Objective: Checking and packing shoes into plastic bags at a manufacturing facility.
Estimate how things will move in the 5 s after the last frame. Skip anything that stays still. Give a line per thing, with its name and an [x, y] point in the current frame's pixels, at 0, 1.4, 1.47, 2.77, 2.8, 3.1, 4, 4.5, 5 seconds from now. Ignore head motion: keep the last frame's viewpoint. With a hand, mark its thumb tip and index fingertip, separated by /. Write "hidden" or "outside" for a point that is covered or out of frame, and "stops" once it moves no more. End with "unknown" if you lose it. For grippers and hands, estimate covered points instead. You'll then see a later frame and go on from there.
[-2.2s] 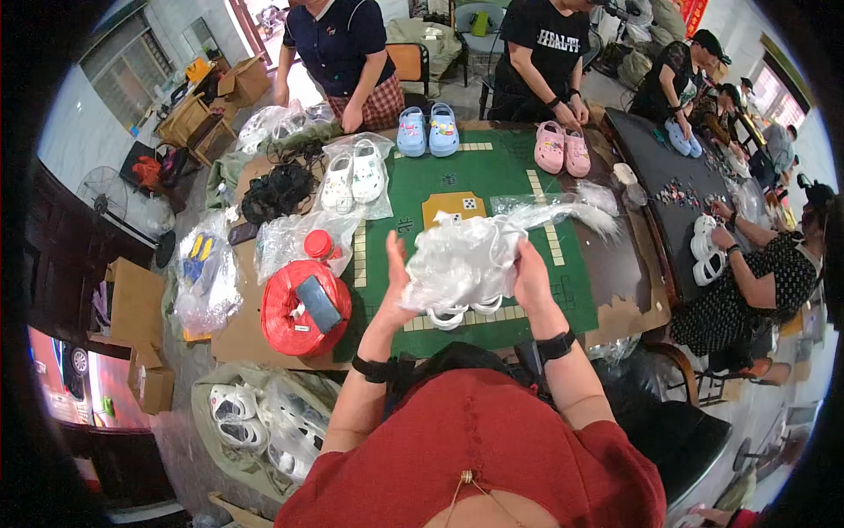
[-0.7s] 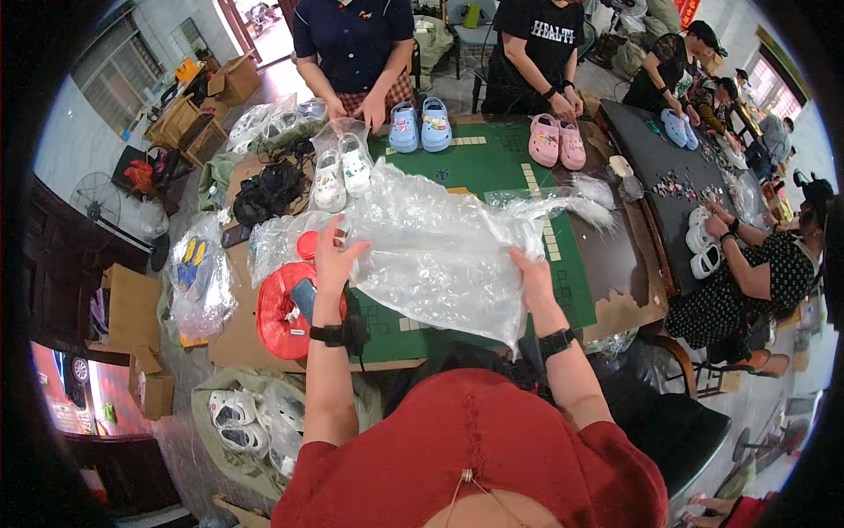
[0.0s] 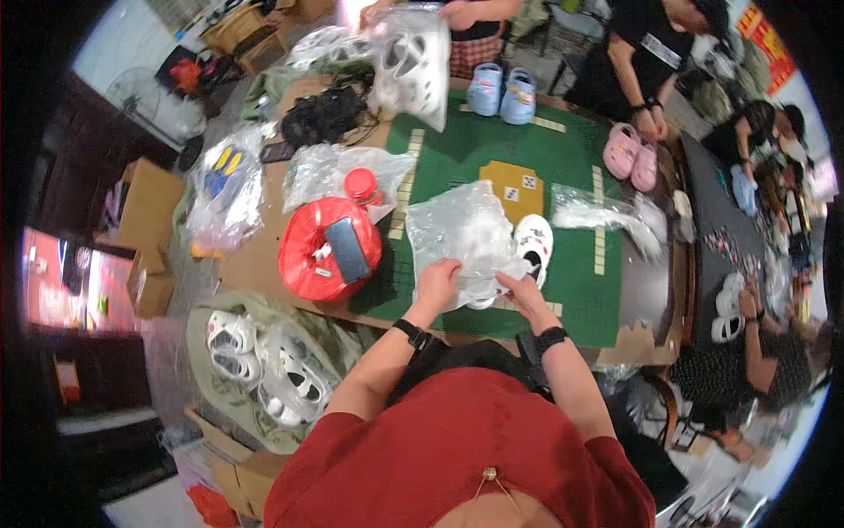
clear plastic bag: [462, 240] [450, 238] [456, 235] [505, 217] [506, 217] [489, 214] [482, 214] [490, 226] [510, 242]
pair of white clogs with charms: [512, 253] [544, 269] [564, 281] [513, 299] [514, 300] [510, 297] [502, 290] [503, 301] [511, 314]
left hand: [457, 269]/[459, 265] [441, 243]/[439, 238] [451, 242]/[449, 236] [476, 263]/[472, 251] [476, 263]/[471, 248] [460, 259]/[452, 253] [461, 292]/[447, 266] [471, 315]/[460, 278] [478, 320]/[474, 287]
right hand: [500, 276]/[500, 271] [550, 284]/[559, 274] [570, 298]/[575, 285] [510, 309]/[521, 303] [510, 309]/[521, 303] [508, 306]/[519, 302] [547, 288]/[553, 275] [547, 295]/[548, 292] [552, 327]/[553, 322]

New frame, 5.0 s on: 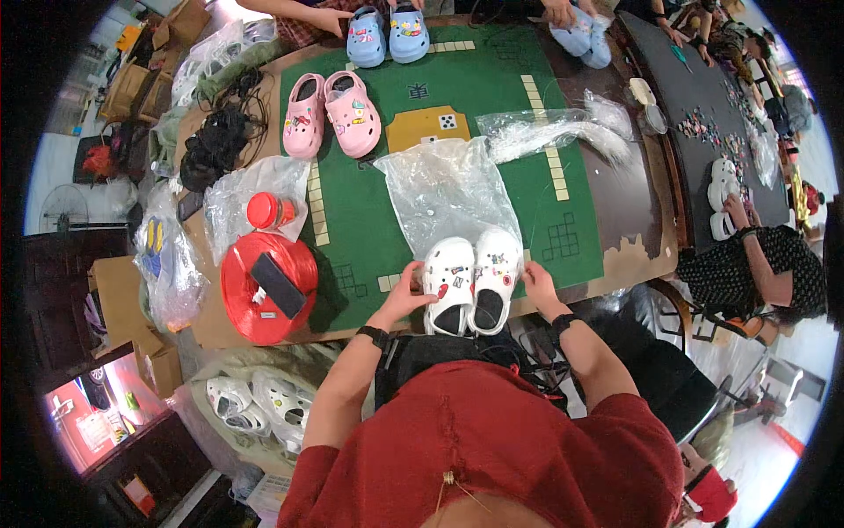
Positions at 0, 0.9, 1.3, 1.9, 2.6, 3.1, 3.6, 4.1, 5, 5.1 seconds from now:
clear plastic bag: [448, 198] [457, 181] [464, 179] [462, 204] [455, 188] [481, 250] [569, 269] [540, 252] [503, 252] [518, 258]
pair of white clogs with charms: [472, 280] [479, 246] [479, 251] [474, 307] [456, 266] [482, 246] [556, 273] [531, 246] [503, 256] [519, 259]
left hand: [437, 300]/[423, 263] [415, 231]/[433, 227] [412, 242]/[423, 243] [370, 342]/[365, 332] [358, 266]/[363, 256] [377, 250]/[373, 232] [394, 245]/[389, 242] [450, 253]/[445, 245] [446, 266]/[443, 255] [438, 250]/[438, 236]
right hand: [526, 273]/[526, 267] [548, 207]/[549, 212] [545, 219]/[544, 226] [594, 341]/[593, 341] [563, 221]/[556, 228] [564, 213]/[565, 218] [526, 233]/[526, 242] [585, 252]/[583, 252] [544, 268]/[554, 260] [570, 234]/[577, 233]

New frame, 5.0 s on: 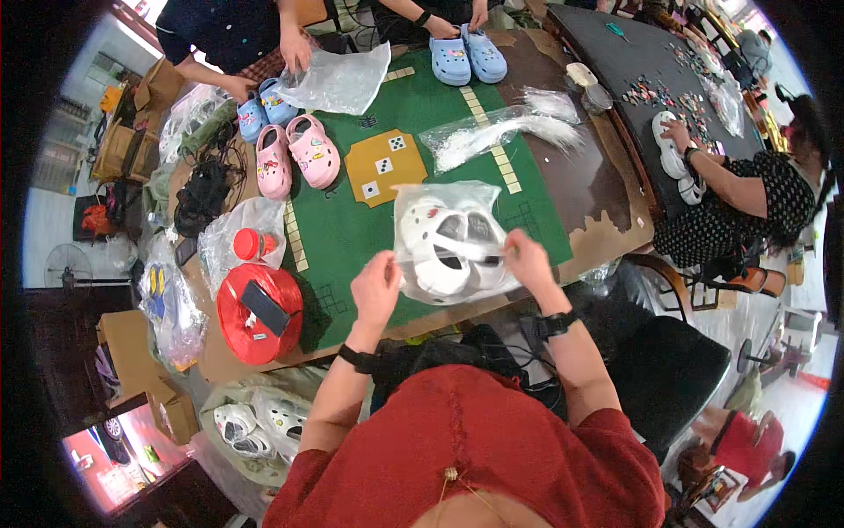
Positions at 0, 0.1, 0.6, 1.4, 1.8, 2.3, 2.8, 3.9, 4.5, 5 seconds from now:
clear plastic bag: [451, 244] [455, 242] [432, 182] [425, 241] [405, 259] [244, 446] [280, 447] [283, 460] [300, 439] [271, 452]
pair of white clogs with charms: [451, 247] [455, 242] [432, 185] [419, 226] [394, 249] [228, 435] [266, 444] [272, 459] [291, 441] [266, 457]
green woven sack of packed shoes: [257, 429] [257, 429] [257, 429] [257, 429] [257, 429] [257, 429] [244, 480] [258, 456] [278, 417] [260, 447]
left hand: [401, 266]/[397, 256] [385, 248]/[383, 236] [333, 188]/[333, 181] [425, 255]/[400, 269] [406, 292]/[390, 285] [271, 483]/[264, 465] [296, 504]/[291, 502] [293, 492]/[299, 509] [317, 478]/[310, 472] [291, 493]/[292, 488]
right hand: [501, 255]/[510, 246] [513, 215]/[519, 212] [513, 145]/[523, 135] [460, 241]/[468, 234] [455, 255]/[449, 240] [254, 422]/[243, 403] [286, 437]/[287, 417] [254, 382]/[233, 361] [265, 361]/[254, 354] [258, 414]/[260, 414]

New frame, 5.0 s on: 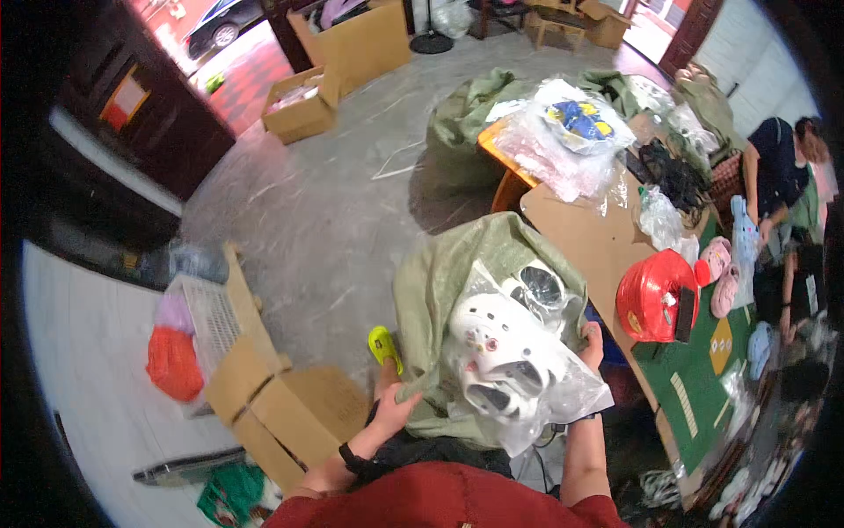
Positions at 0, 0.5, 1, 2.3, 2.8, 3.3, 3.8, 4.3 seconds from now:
clear plastic bag: [521, 359] [412, 300] [366, 215] [402, 170] [397, 183] [395, 192] [423, 197] [430, 209]
pair of white clogs with charms: [505, 354] [394, 283] [352, 211] [397, 168] [396, 179] [394, 185] [420, 192] [428, 211]
green woven sack of packed shoes: [481, 323] [426, 283] [400, 236] [434, 198] [438, 204] [445, 208] [452, 227] [452, 227]
left hand: [421, 396]/[422, 389] [329, 334]/[333, 332] [302, 259]/[304, 258] [365, 197]/[361, 201] [370, 199]/[359, 191] [368, 202]/[356, 196] [456, 241]/[441, 191] [628, 372]/[640, 369]
right hand: [581, 331]/[585, 336] [540, 319]/[533, 330] [495, 247]/[489, 258] [544, 152]/[537, 159] [436, 237]/[473, 226] [498, 314]/[512, 313] [564, 464]/[566, 461] [582, 494]/[578, 490]

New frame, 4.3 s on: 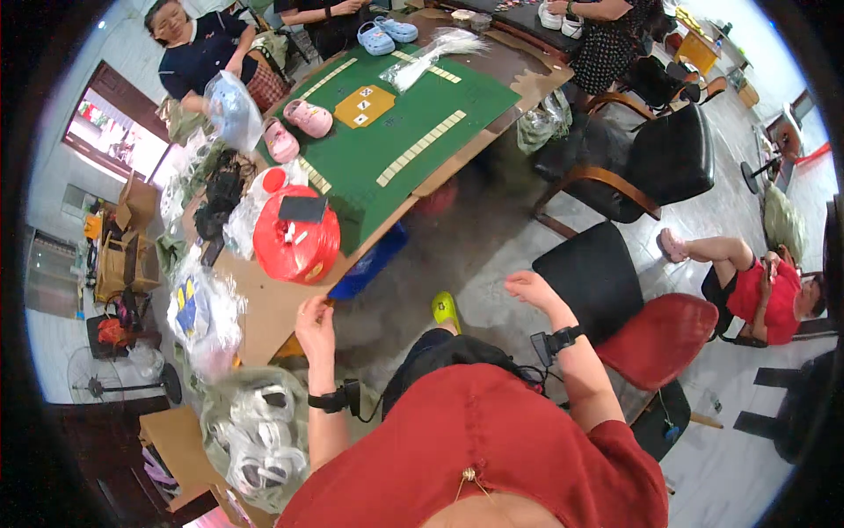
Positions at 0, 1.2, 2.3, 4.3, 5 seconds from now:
left hand: [328, 311]/[323, 299] [430, 123]/[408, 101] [434, 142]/[463, 136] [298, 138]/[275, 131] [344, 124]/[316, 144]
right hand: [505, 283]/[506, 280] [451, 104]/[443, 103] [433, 110]/[429, 103] [335, 145]/[324, 134] [369, 120]/[363, 119]

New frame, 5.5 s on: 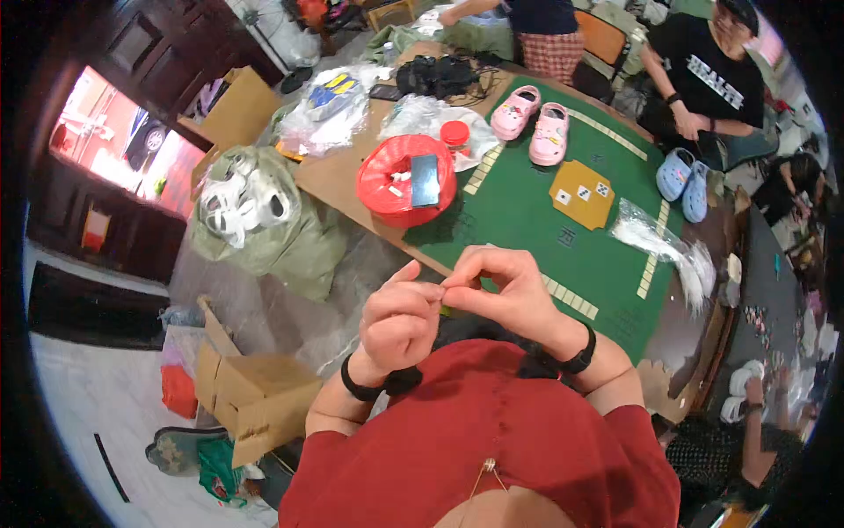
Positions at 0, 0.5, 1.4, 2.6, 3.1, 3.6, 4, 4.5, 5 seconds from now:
pair of white clogs with colorful charms: [742, 392] [742, 392] [742, 392] [750, 384] [747, 383] [740, 369] [688, 300] [582, 249] [582, 250]
crumpled clear plastic bag: hidden hidden hidden [750, 377] [746, 380] [737, 363] [669, 294] [554, 254] [550, 260]
left hand: [437, 298]/[416, 322] [493, 279]/[505, 267] [486, 254]/[497, 237] [572, 324]/[575, 306] [569, 325]/[574, 306] [570, 323]/[576, 305] [603, 311]/[608, 283] [539, 290]/[531, 252] [540, 289]/[538, 274]
right hand: [451, 296]/[451, 288] [524, 257]/[525, 273] [602, 265]/[605, 271] [724, 391]/[739, 392] [723, 387]/[733, 391] [714, 374]/[726, 376] [642, 326]/[660, 323] [551, 275]/[566, 259] [564, 267]/[565, 265]

